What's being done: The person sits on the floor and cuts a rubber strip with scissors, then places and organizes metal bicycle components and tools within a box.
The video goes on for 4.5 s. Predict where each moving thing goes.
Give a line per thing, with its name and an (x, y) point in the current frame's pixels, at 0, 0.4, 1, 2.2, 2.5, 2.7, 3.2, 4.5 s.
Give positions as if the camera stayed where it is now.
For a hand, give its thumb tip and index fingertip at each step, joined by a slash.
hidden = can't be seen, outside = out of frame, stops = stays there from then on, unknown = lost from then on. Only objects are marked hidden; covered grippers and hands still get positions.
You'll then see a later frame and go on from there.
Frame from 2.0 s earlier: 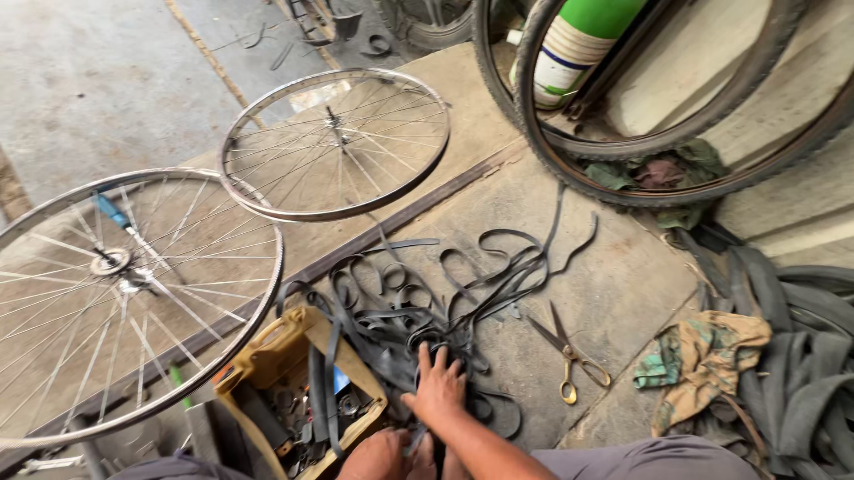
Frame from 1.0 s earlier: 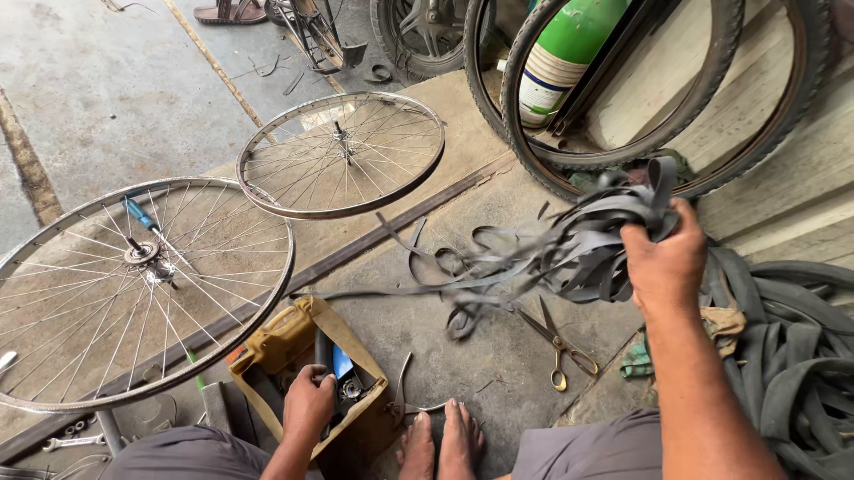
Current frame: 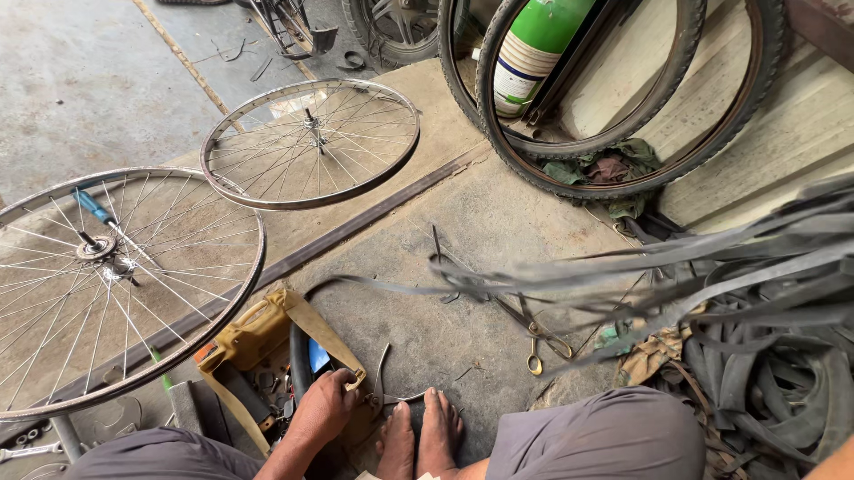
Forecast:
bundle of black rubber strips: (747, 264) (583, 236) (444, 289) (449, 285) stops
brass-handled scissors: (534, 333) (534, 333) (534, 333) (543, 316) (581, 297) (530, 293) (328, 443) hidden
curved metal tire lever: (382, 371) (382, 371) (382, 371) (379, 374) (373, 376) (390, 390) (311, 394) hidden
curved metal tire lever: (407, 397) (407, 397) (407, 397) (394, 373) (381, 375) (400, 386) (317, 388) hidden
left hand: (353, 392)/(350, 379) (350, 387)/(348, 376) (387, 424)/(388, 402) (368, 425)/(371, 389) (373, 412)/(361, 398) (395, 425)/(389, 422) (329, 400)/(342, 412) outside
right hand: (394, 423)/(406, 396) (442, 386)/(450, 365) (459, 277)/(476, 251) (556, 314)/(566, 312) (580, 311)/(589, 308) (531, 304)/(532, 301) (348, 449)/(344, 414) (434, 432)/(424, 407)

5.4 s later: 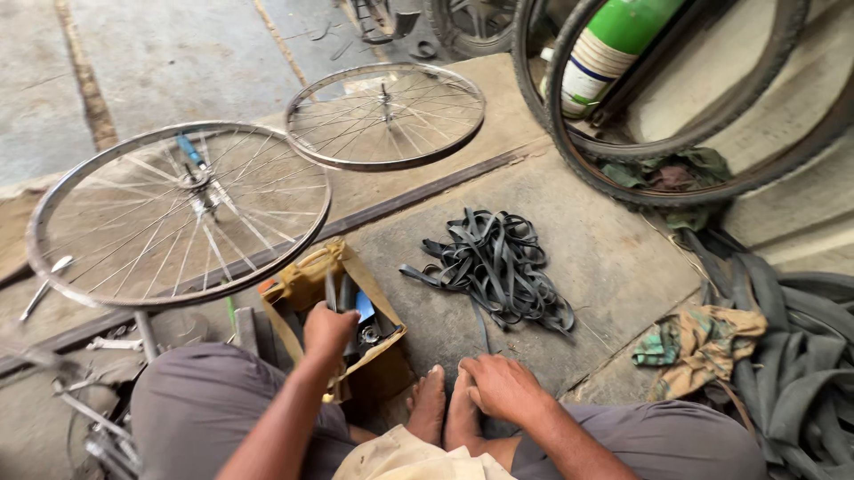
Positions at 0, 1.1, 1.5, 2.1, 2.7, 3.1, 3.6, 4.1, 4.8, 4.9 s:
brass-handled scissors: (331, 304) (308, 328) (326, 294) (341, 297) (351, 299) (319, 280) (297, 278) (292, 277) (285, 275) (284, 276)
short black rubber piece: hidden hidden hidden (367, 307) (372, 302) (317, 270) (302, 262) (298, 261) (290, 258) (289, 258)
left hand: (357, 311)/(336, 311) (321, 303)/(319, 311) (340, 285)/(339, 294) (352, 295)/(357, 284) (374, 295)/(375, 295) (331, 274)/(330, 264) (309, 268)/(309, 261) (305, 267)/(307, 262) stops
right hand: (472, 389)/(465, 365) (368, 351)/(381, 336) (357, 355)/(367, 343) (401, 315)/(397, 304) (402, 310)/(403, 292) (423, 295)/(419, 287) (376, 364)/(368, 350) (387, 349)/(381, 343) (361, 320)/(358, 307) (376, 316)/(371, 298)

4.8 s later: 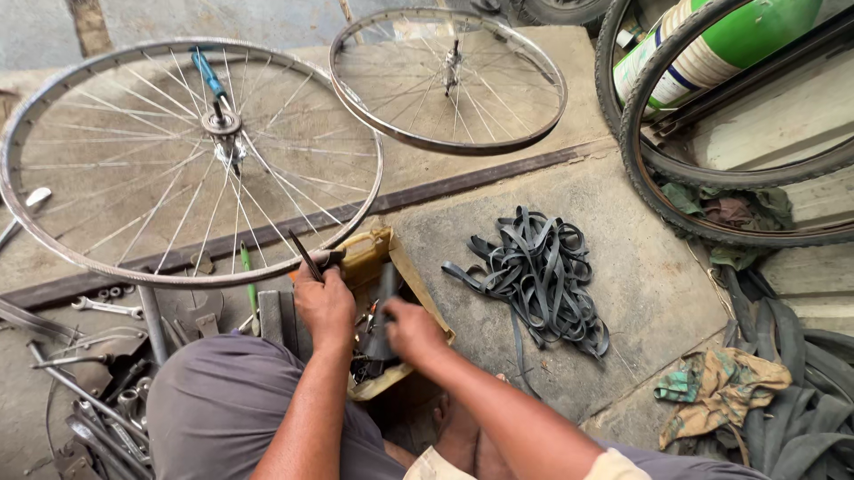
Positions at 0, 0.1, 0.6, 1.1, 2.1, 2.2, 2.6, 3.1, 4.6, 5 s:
long gray inner tube piece: (382, 313) (393, 315) (371, 326) (371, 326) (371, 326) (371, 326) (360, 356) (367, 326) (361, 351) (361, 351)
right hand: (389, 326)/(386, 309) (406, 323)/(402, 301) (421, 330)/(409, 312) (371, 386)/(368, 366) (412, 350)/(413, 349) (413, 346)/(414, 344) (381, 363)/(365, 351) (394, 338)/(390, 334) (371, 339)/(354, 325) (374, 328)/(363, 316)

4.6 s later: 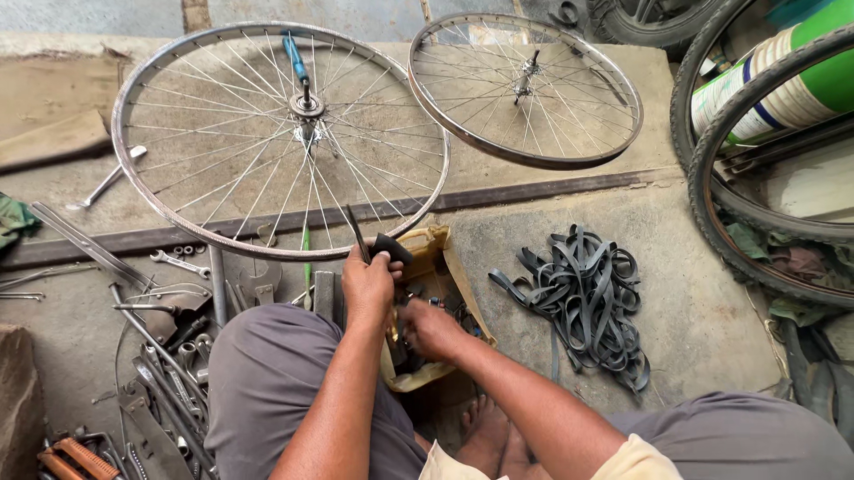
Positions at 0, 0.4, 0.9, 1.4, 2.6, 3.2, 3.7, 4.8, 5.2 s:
brass-handled scissors: (367, 260) (368, 260) (366, 258) (386, 254) (396, 285) (424, 311) (431, 314) (437, 312) (418, 314)
short black rubber piece: (391, 249) (392, 250) (391, 248) (403, 258) (419, 304) (432, 311) (422, 334) hidden hidden
silver socket wrench: (111, 179) (111, 179) (111, 179) (111, 179) (111, 179) (111, 179) (111, 179) (83, 179) (16, 173)
left hand: (383, 253)/(382, 244) (385, 254)/(382, 244) (383, 254)/(381, 243) (396, 257)/(392, 244) (403, 290)/(411, 284) (427, 277)/(435, 298) (423, 284)/(412, 312) (98, 221)/(89, 212) (39, 204)/(30, 215)
right hand: (411, 330)/(397, 314) (415, 320)/(407, 307) (416, 318)/(407, 306) (416, 318)/(410, 300) (455, 331)/(451, 326) (426, 321)/(431, 300) (444, 329)/(441, 313) (434, 347)/(437, 305) (423, 348)/(420, 306)

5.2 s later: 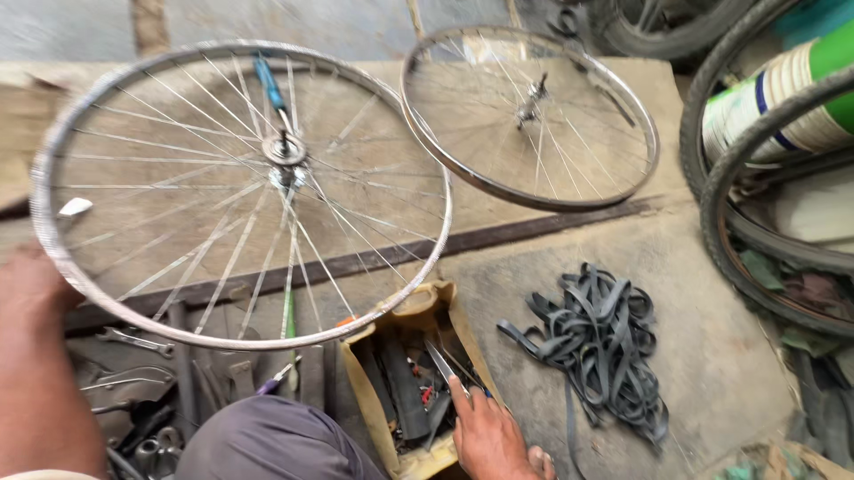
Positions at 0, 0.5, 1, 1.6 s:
brass-handled scissors: (455, 384) (481, 398) (487, 413) (494, 400)
silver socket wrench: (56, 227) (137, 283) (447, 460) (504, 377)
left hand: (77, 255)/(68, 265) (156, 289)/(152, 301) (433, 455)/(436, 448) (497, 382)/(491, 375)
right hand: (460, 423)/(457, 375) (477, 417)/(484, 367) (490, 455)/(495, 421) (618, 417)/(658, 376)

